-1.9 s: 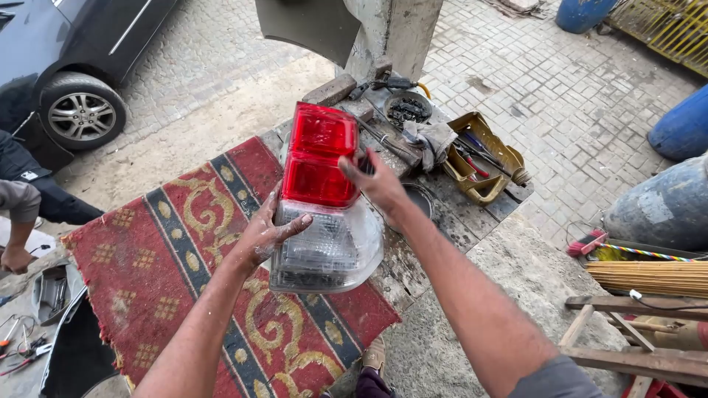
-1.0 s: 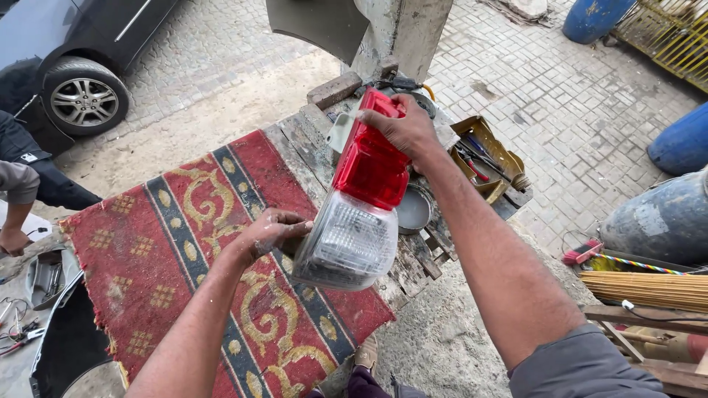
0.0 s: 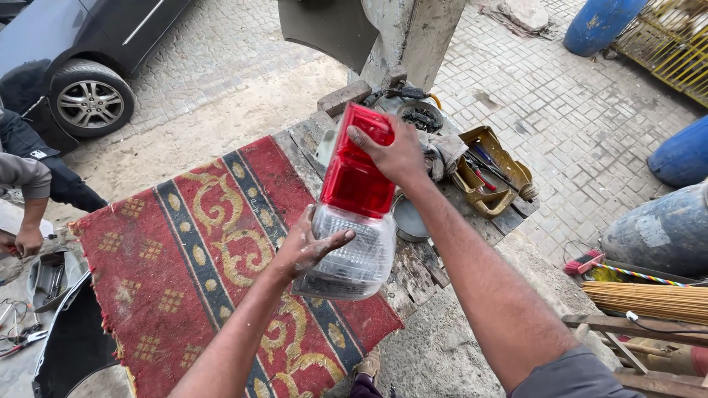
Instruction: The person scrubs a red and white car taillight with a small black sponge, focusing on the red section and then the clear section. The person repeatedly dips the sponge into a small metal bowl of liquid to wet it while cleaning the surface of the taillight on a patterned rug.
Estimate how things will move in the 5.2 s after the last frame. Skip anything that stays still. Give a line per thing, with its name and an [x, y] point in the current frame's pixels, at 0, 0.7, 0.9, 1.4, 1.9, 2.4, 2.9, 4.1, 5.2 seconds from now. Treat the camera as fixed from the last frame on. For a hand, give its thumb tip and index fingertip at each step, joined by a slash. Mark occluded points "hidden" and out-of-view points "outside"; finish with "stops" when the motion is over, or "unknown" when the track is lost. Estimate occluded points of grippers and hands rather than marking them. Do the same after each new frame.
red and white car taillight: [354, 206] [334, 227] [335, 217] [342, 220] [340, 222] [334, 218] [331, 215] [321, 222] [309, 203]
left hand: [354, 236]/[332, 215] [293, 222]/[299, 225] [292, 211]/[302, 216] [300, 215]/[312, 220] [296, 215]/[310, 222] [285, 207]/[302, 220] [281, 203]/[299, 215] [274, 214]/[286, 214] [293, 219]/[278, 205]
right hand: [343, 133]/[376, 119] [397, 224]/[398, 238] [397, 214]/[398, 229] [396, 216]/[404, 228] [394, 216]/[402, 230] [388, 209]/[394, 222] [385, 204]/[392, 211] [388, 225]/[388, 227] [379, 184]/[383, 155]

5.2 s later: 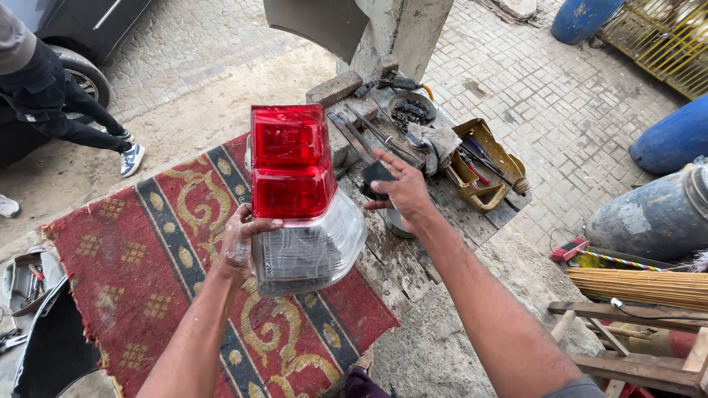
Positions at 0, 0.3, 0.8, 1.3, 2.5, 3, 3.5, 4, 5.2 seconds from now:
red and white car taillight: [300, 205] [306, 210] [309, 226] [281, 212] [300, 217] [302, 212] [318, 222] stops
small black sponge: [376, 180] [370, 161] [376, 189] [379, 208] [399, 219] [412, 230] [417, 201] [398, 218] [308, 197]
left hand: [283, 223]/[267, 207] [305, 234]/[288, 188] [303, 245]/[287, 224] [281, 234]/[260, 219] [284, 188]/[266, 186] [299, 162]/[282, 195] [288, 177]/[276, 216] [287, 174]/[275, 213] [293, 156]/[304, 219]
right hand: [372, 183]/[375, 153] [377, 140]/[368, 139] [378, 180]/[374, 168] [374, 206]/[378, 187] [402, 237]/[398, 202] [418, 221]/[417, 217] [420, 203]/[421, 198] [403, 224]/[402, 222] [304, 220]/[303, 197]

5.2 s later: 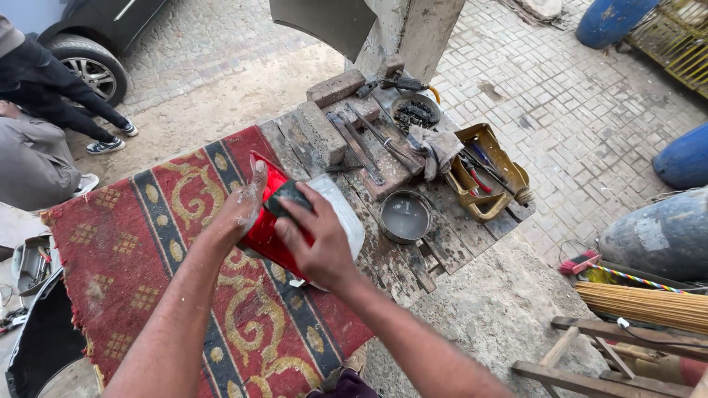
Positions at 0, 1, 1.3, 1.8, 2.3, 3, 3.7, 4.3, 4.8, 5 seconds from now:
small black sponge: [288, 199] [309, 221] [305, 251] [325, 220] [281, 181] [260, 150] [291, 174] [312, 263] [334, 231] [327, 237]
left hand: [274, 157]/[285, 221] [278, 169]/[280, 217] [272, 169]/[264, 205] [293, 172]/[281, 221] [283, 153]/[301, 210] [290, 165]/[297, 216] [276, 158]/[305, 209] [290, 175]/[285, 220] [302, 170]/[297, 213] [297, 177]/[291, 212]
right hand: [280, 223]/[284, 199] [282, 260]/[310, 215] [279, 303]/[295, 255] [304, 244]/[319, 212] [294, 187]/[276, 171] [272, 141]/[252, 148] [278, 212]/[282, 181] [295, 302]/[304, 268] [290, 275]/[323, 229] [287, 282]/[315, 235]

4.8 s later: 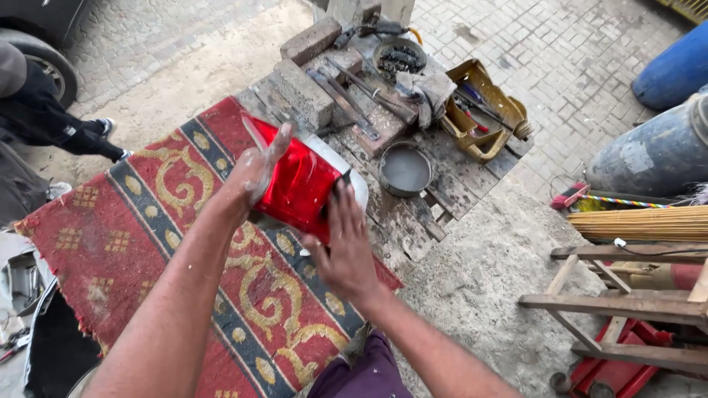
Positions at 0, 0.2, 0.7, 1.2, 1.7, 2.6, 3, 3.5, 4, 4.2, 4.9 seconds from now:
red and white car taillight: [303, 184] [305, 183] [301, 190] [298, 181] [295, 170] [298, 172] [296, 174] [290, 172] [293, 184] [295, 167] [291, 179]
small black sponge: [341, 188] [335, 196] [317, 158] [283, 115] [318, 133] [309, 140] [314, 140] [301, 138] [285, 137] [276, 136] [275, 124]
left hand: [297, 125]/[298, 176] [292, 134]/[290, 176] [288, 162]/[277, 171] [299, 158]/[288, 155] [304, 149]/[292, 155] [303, 148]/[290, 152] [303, 141]/[289, 156] [288, 117]/[286, 160] [247, 100]/[274, 157] [262, 110]/[286, 151] [229, 90]/[274, 131]
right hand: [303, 241]/[328, 188] [301, 248]/[322, 196] [333, 161]/[313, 153] [299, 116]/[277, 110] [314, 131]/[299, 133] [318, 133]/[303, 134] [329, 132]/[307, 133] [306, 124]/[289, 119] [260, 133]/[260, 110] [257, 190]/[256, 143] [263, 185]/[268, 133]

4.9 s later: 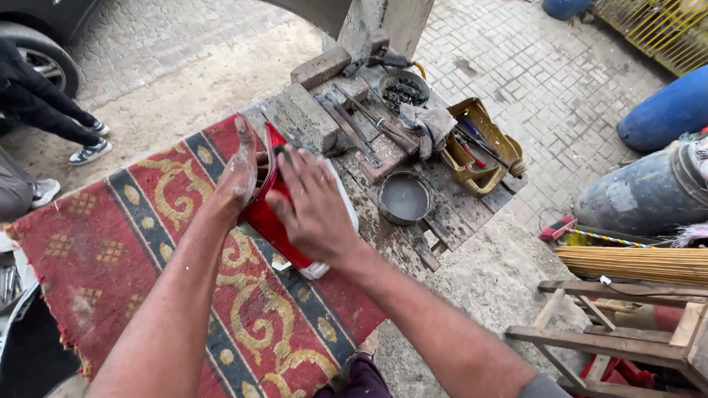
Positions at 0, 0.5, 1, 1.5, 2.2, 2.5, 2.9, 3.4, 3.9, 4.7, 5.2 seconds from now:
red and white car taillight: [291, 208] [290, 200] [286, 200] [295, 198] [292, 209] [291, 206] [292, 206] [297, 206] [291, 210] [276, 205] [280, 203]
small black sponge: [282, 157] [289, 174] [279, 156] [284, 193] [262, 123] [305, 159] [315, 173] [329, 229] [335, 206] [274, 223] [279, 233]
left hand: [241, 122]/[278, 160] [260, 128]/[288, 182] [265, 112]/[293, 174] [263, 129]/[278, 184] [282, 133]/[272, 198] [275, 139]/[265, 197] [269, 144]/[259, 199] [276, 134]/[251, 178] [273, 141]/[273, 180] [231, 145]/[232, 190] [231, 140]/[252, 182]
right hand: [265, 216]/[273, 164] [266, 235]/[269, 182] [265, 195]/[275, 155] [267, 249]/[263, 200] [275, 117]/[247, 120] [311, 164]/[298, 161] [321, 190]/[308, 176] [299, 276]/[321, 226] [336, 231]/[343, 196] [246, 285]/[273, 224] [256, 306]/[270, 242]

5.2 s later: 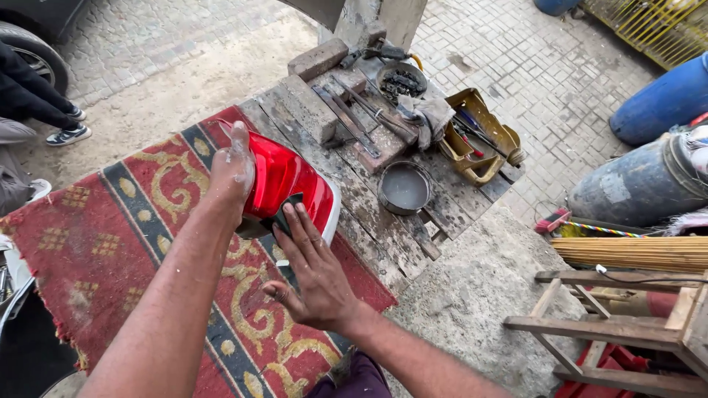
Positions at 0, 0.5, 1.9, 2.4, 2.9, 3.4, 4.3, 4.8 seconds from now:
red and white car taillight: [285, 186] [286, 183] [306, 165] [315, 160] [313, 162] [320, 160] [315, 160] [321, 176]
small black sponge: [288, 212] [293, 196] [323, 172] [300, 147] [333, 181] [320, 159] [313, 164] [320, 121]
left hand: [235, 122]/[257, 164] [252, 124]/[266, 156] [283, 107]/[279, 126] [296, 99]/[303, 123] [295, 90]/[284, 126] [306, 84]/[296, 117] [305, 98]/[308, 131] [316, 91]/[320, 124]
right hand: [267, 285]/[279, 222] [295, 223]/[283, 202] [294, 229]/[303, 185] [291, 203]/[287, 165] [336, 216]/[325, 191] [327, 171]/[325, 150] [297, 202]/[313, 151] [315, 137]/[322, 109]

